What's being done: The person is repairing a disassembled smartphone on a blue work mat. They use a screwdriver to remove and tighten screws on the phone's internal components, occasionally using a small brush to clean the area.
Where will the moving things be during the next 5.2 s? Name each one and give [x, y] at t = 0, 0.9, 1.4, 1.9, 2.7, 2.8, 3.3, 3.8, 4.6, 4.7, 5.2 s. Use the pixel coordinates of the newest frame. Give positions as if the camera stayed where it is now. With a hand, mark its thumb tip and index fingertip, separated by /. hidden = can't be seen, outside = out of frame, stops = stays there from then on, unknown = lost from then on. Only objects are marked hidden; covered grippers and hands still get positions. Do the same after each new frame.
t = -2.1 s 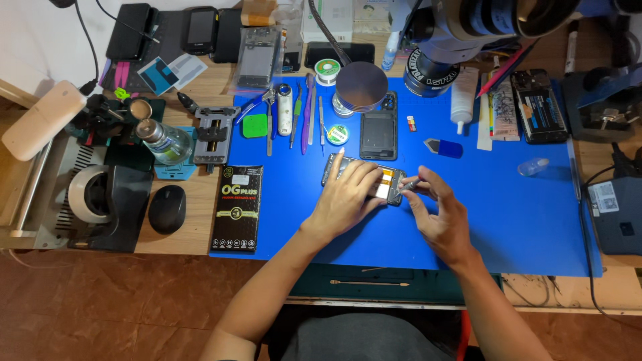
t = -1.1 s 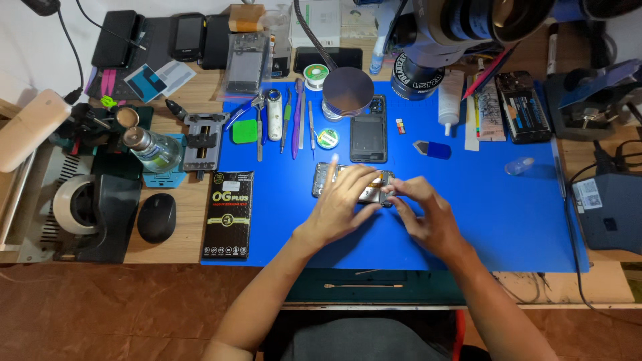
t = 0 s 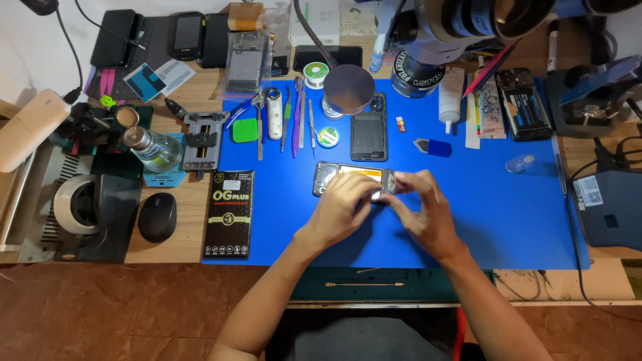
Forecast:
silver screwdriver with red cap: [391, 191] [372, 198] [364, 208] [367, 201] [396, 192] [397, 194] [393, 191] [384, 202] [396, 203] [394, 203] [397, 196]
left hand: [370, 197]/[381, 188] [384, 203]/[377, 200] [389, 205]/[395, 194] [390, 207]/[381, 186] [384, 205]/[383, 190] [384, 204]/[384, 191] [385, 205]/[386, 190] [408, 210]/[407, 173] [382, 209]/[381, 182] [377, 209]/[378, 182] [382, 206]/[379, 202]
right hand: [386, 200]/[398, 172] [389, 192]/[401, 175] [389, 208]/[403, 184] [374, 207]/[391, 182] [400, 196]/[414, 172] [390, 200]/[407, 176] [396, 194]/[407, 174] [387, 213]/[400, 179] [401, 189]/[407, 179] [396, 192]/[424, 195] [402, 207]/[407, 189]

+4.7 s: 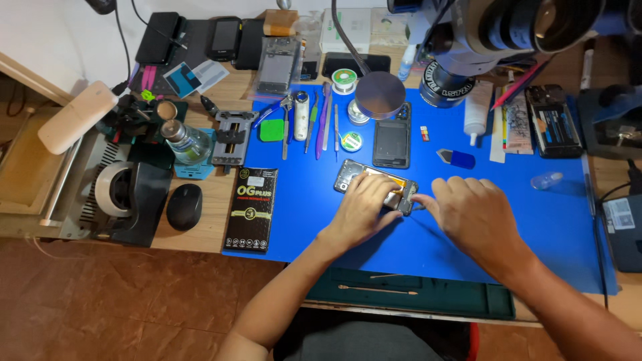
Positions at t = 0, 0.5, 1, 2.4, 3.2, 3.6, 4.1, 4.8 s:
opened smartphone with exposed battery: [376, 188] [375, 187] [375, 187] [415, 168] [409, 156] [408, 155] [428, 157] [419, 160]
silver screwdriver with red cap: [421, 206] [424, 200] [468, 194] [479, 170] stops
left hand: [397, 215]/[400, 188] [402, 211]/[400, 207] [400, 217]/[398, 198] [396, 158]/[394, 158] [368, 130]/[386, 127] [373, 124]/[392, 122] [393, 138]/[395, 130] [390, 140]/[390, 138]
right hand: [419, 198]/[447, 202] [423, 213]/[429, 196] [476, 200]/[468, 192] [420, 163]/[411, 151] [405, 178]/[409, 147] [404, 174]/[406, 146] [442, 144]/[419, 148] [422, 158]/[413, 155]

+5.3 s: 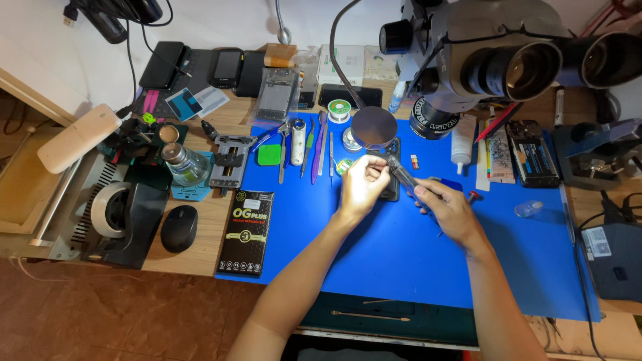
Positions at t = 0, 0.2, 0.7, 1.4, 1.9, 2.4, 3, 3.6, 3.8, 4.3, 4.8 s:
opened smartphone with exposed battery: [408, 180] [407, 184] [404, 183] [404, 181] [404, 182] [418, 186] [414, 181] [417, 187] [420, 188] [411, 190] [406, 189]
left hand: [385, 170]/[384, 164] [386, 167]/[385, 162] [383, 170]/[382, 167] [380, 162]/[382, 162] [382, 168]/[380, 164] [385, 177]/[387, 175] [389, 169]/[391, 169] [383, 184]/[382, 182] [382, 172]/[384, 168] stops
right hand: [413, 186]/[409, 180] [412, 191]/[408, 184] [408, 191]/[404, 183] [412, 195]/[410, 178] [408, 194]/[407, 178] [412, 191]/[413, 176] [408, 193]/[412, 175] [429, 180]/[414, 181] [435, 181]/[413, 182] [425, 187]/[405, 186] [417, 189]/[404, 185]

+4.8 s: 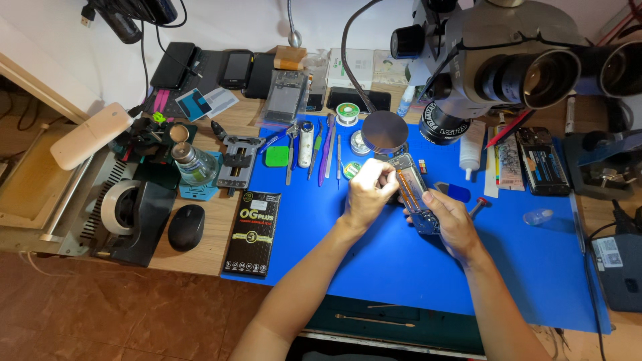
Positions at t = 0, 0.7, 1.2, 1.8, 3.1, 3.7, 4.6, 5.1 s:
opened smartphone with exposed battery: [414, 193] [415, 192] [402, 199] [362, 234] stops
silver screwdriver with red cap: [475, 211] [475, 211] [475, 211] [461, 207] [409, 212] [423, 221] [436, 228] [418, 224]
left hand: [391, 171]/[394, 172] [391, 174]/[391, 173] [419, 218]/[405, 175] [380, 264]/[385, 223] [390, 234]/[388, 225] [389, 227]/[386, 223] [388, 224]/[386, 220] [391, 236]/[396, 221]
right hand: [426, 193]/[412, 189] [427, 191]/[412, 187] [400, 231]/[410, 212] [451, 213]/[453, 212] [403, 217]/[405, 204] [431, 218]/[423, 198] [414, 232]/[420, 212] [403, 235]/[419, 206]

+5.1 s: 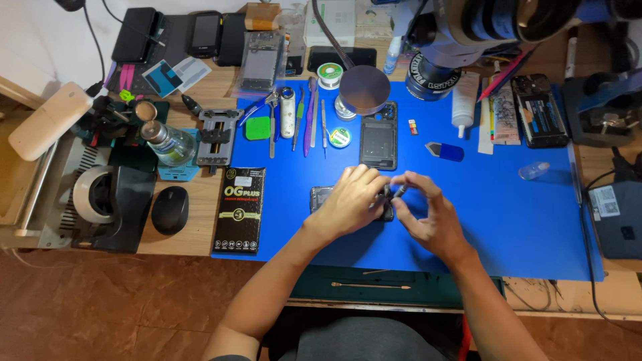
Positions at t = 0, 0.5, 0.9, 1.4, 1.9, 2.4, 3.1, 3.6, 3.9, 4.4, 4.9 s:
silver screwdriver with red cap: [398, 192] [396, 197] [409, 189] [450, 174] [413, 176] [413, 178] [407, 179] [388, 186] [412, 175] [443, 175] [446, 181]
left hand: [382, 203]/[386, 188] [390, 214]/[390, 197] [389, 215]/[387, 196] [384, 181]/[383, 180] [370, 169]/[369, 163] [380, 196]/[377, 192] [372, 199]/[374, 194] [378, 200]/[376, 194] [377, 200]/[377, 192] [379, 189]/[379, 191] [374, 196]/[370, 195]
right hand: [393, 201]/[407, 170] [401, 192]/[400, 177] [405, 190]/[426, 161] [449, 172]/[487, 151] [406, 181]/[428, 152] [410, 181]/[435, 152] [401, 186]/[421, 155] [384, 189]/[382, 160] [414, 176]/[438, 145] [443, 176]/[470, 151] [443, 179]/[471, 154]

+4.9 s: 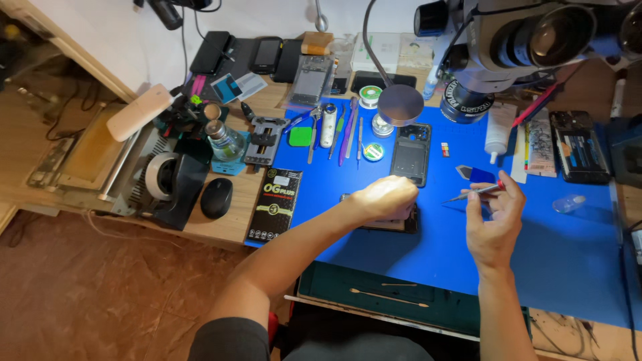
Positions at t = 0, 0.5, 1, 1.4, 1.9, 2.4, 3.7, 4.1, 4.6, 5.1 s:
silver screwdriver with red cap: [475, 193] [472, 194] [474, 193] [476, 191] [473, 192] [476, 192] [428, 187] stops
right hand: [474, 194]/[503, 172] [473, 194]/[500, 174] [475, 194]/[503, 173] [474, 192]/[504, 174] [473, 193]/[503, 172] [472, 193]/[502, 172] [423, 199]/[441, 163] [425, 199]/[449, 162] [426, 199]/[446, 164] [427, 198]/[452, 162]

